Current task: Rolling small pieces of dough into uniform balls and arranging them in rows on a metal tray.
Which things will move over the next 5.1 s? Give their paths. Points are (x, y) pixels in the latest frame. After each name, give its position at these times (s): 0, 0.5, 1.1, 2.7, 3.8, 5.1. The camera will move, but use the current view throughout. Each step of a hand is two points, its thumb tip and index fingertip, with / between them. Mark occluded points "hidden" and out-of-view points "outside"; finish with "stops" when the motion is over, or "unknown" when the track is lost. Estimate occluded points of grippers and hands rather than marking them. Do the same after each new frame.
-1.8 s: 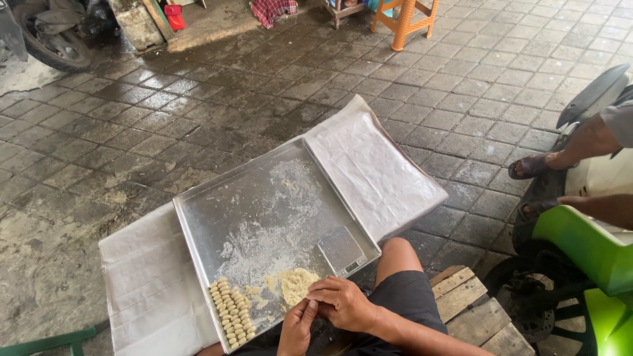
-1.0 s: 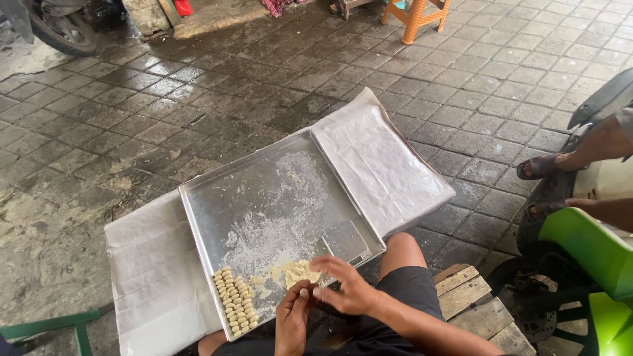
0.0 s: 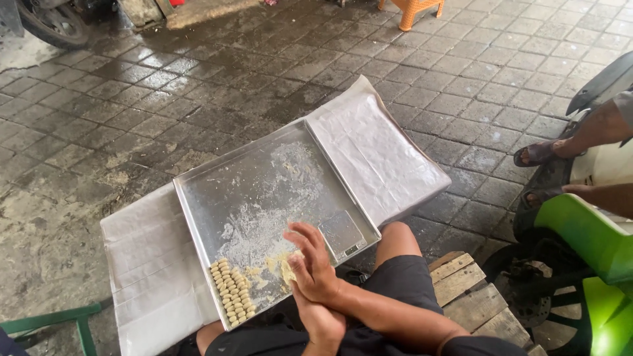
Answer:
left hand: (293, 283)/(307, 259) (279, 278)/(296, 258) (287, 274)/(310, 254) (279, 299)/(286, 251) (277, 270)/(300, 246) (314, 283)/(308, 270)
right hand: (291, 257)/(283, 237) (292, 274)/(278, 258) (292, 270)/(281, 246) (291, 270)/(286, 229) (285, 265)/(282, 230) (314, 288)/(308, 282)

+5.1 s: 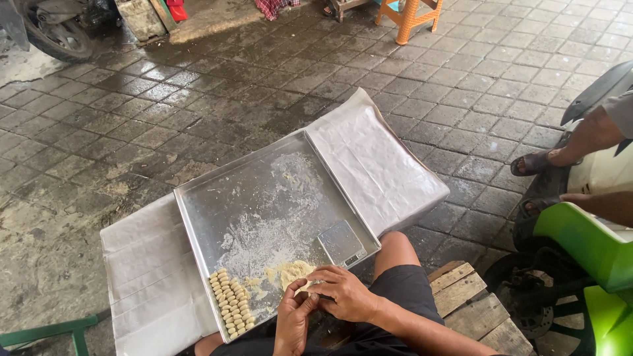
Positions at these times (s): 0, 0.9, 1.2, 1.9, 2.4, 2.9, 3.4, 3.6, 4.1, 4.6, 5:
small pale dough piece: (305, 287) (303, 286) (302, 286) (302, 295) hidden hidden hidden (251, 273) (239, 272) hidden hidden
left hand: (314, 293)/(307, 279) (316, 291)/(305, 278) (314, 292)/(306, 277) (315, 300)/(308, 287) (323, 308)/(326, 303) (337, 304)/(341, 302) (306, 319)/(306, 317) (304, 321)/(304, 316) (306, 318)/(311, 316) (296, 315)/(299, 312) (291, 286)/(283, 275)
right hand: (313, 298)/(307, 292) (322, 290)/(309, 288) (312, 297)/(309, 292) (311, 306)/(309, 296) (326, 307)/(322, 303) (343, 305)/(338, 301) (281, 278)/(279, 277) (252, 277)/(251, 276) (242, 271)/(240, 275) (286, 277)/(283, 274) (307, 276)/(301, 275)

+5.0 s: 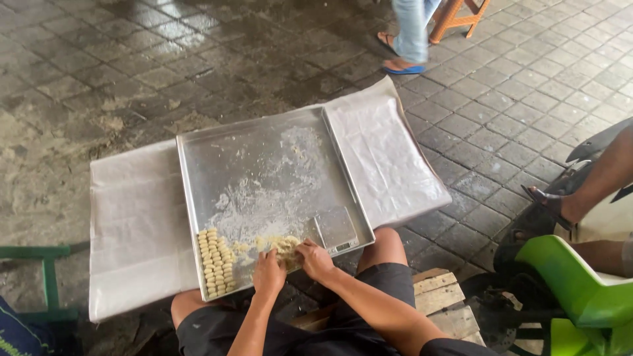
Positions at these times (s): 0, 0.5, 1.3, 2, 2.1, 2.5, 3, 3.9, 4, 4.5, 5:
small pale dough piece: hidden hidden hidden hidden hidden (275, 260) (302, 266) (321, 254) (339, 243) (348, 231) (335, 242)
left hand: (283, 261)/(277, 249) (289, 267)/(280, 261) (285, 267)/(282, 266) (285, 264)/(283, 263) (286, 264)/(284, 258) (277, 262)/(279, 259) (301, 271)/(303, 265) (301, 266)/(303, 261) (296, 267)/(296, 261) (286, 272)/(285, 268) (288, 270)/(288, 266)
right hand: (301, 255)/(295, 252) (306, 256)/(298, 256) (302, 257)/(300, 257) (306, 255)/(302, 258) (308, 256)/(304, 259) (311, 255)/(305, 258) (303, 264)/(301, 264) (322, 257)/(317, 254) (334, 245)/(329, 243) (355, 232)/(353, 229) (345, 230)/(344, 231)

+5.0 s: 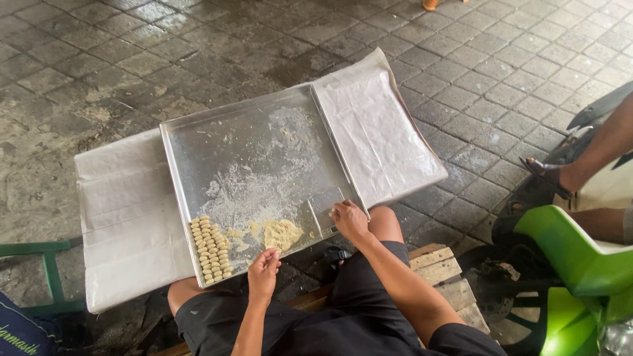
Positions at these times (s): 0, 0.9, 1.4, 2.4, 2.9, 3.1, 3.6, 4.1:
small pale dough piece: (324, 223) (297, 250) hidden hidden hidden (292, 254) (292, 252) hidden
left hand: (277, 254)/(277, 250) (298, 252)/(307, 253) (293, 249)/(305, 249) (289, 251)/(299, 244) (294, 249)/(302, 246) (293, 253)/(302, 251) (295, 251)/(304, 248) (289, 255)/(299, 253)
right hand: (334, 210)/(333, 211) (303, 253)/(294, 245) (297, 256)/(287, 244) (293, 252)/(286, 247) (298, 252)/(290, 243) (296, 257)/(290, 248) (296, 251)/(289, 245) (293, 260)/(283, 251)

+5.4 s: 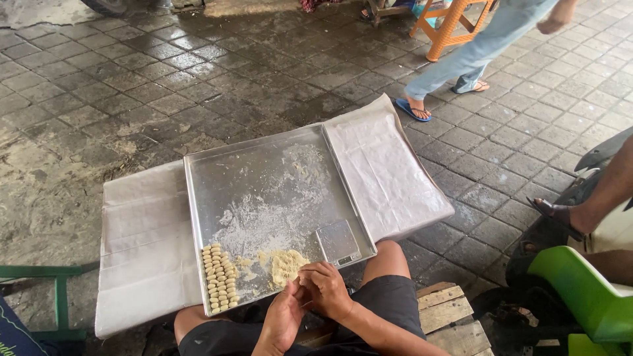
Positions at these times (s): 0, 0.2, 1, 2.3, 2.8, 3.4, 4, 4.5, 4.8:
left hand: (290, 278)/(309, 271) (294, 280)/(305, 274) (293, 281)/(302, 275) (294, 284)/(304, 277) (294, 284)/(305, 286) (293, 283)/(302, 276) (287, 285)/(293, 283) (300, 290)/(298, 273) (293, 303)/(295, 261)
right hand: (305, 278)/(299, 273) (301, 281)/(295, 275) (299, 282)/(296, 279) (299, 286)/(294, 283) (298, 291)/(293, 280) (298, 292)/(289, 275) (304, 285)/(299, 274) (304, 265)/(300, 254) (296, 284)/(280, 253)

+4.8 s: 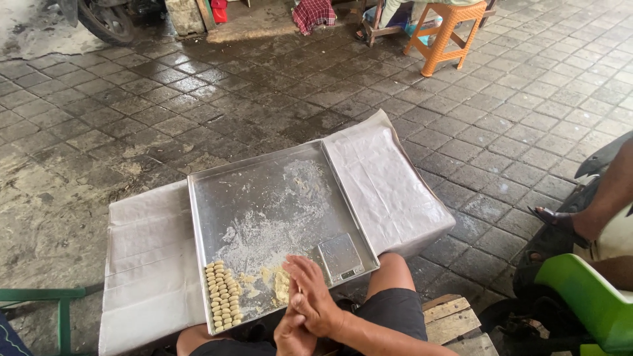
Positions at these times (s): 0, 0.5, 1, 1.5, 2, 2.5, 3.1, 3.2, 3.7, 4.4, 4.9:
left hand: (297, 315)/(299, 274) (290, 310)/(289, 265) (304, 305)/(291, 262) (322, 321)/(303, 263) (316, 304)/(296, 258) (310, 305)/(291, 258) (307, 315)/(290, 267) (300, 305)/(286, 263) (292, 309)/(279, 271) (305, 299)/(280, 261) (300, 312)/(281, 263)
right hand: (299, 295)/(283, 266) (303, 313)/(289, 265) (318, 280)/(309, 237) (330, 268)/(311, 242) (322, 283)/(303, 263) (319, 291)/(302, 273) (316, 277)/(302, 260) (313, 275)/(300, 258) (288, 270)/(277, 253) (312, 283)/(290, 271) (314, 301)/(292, 267)

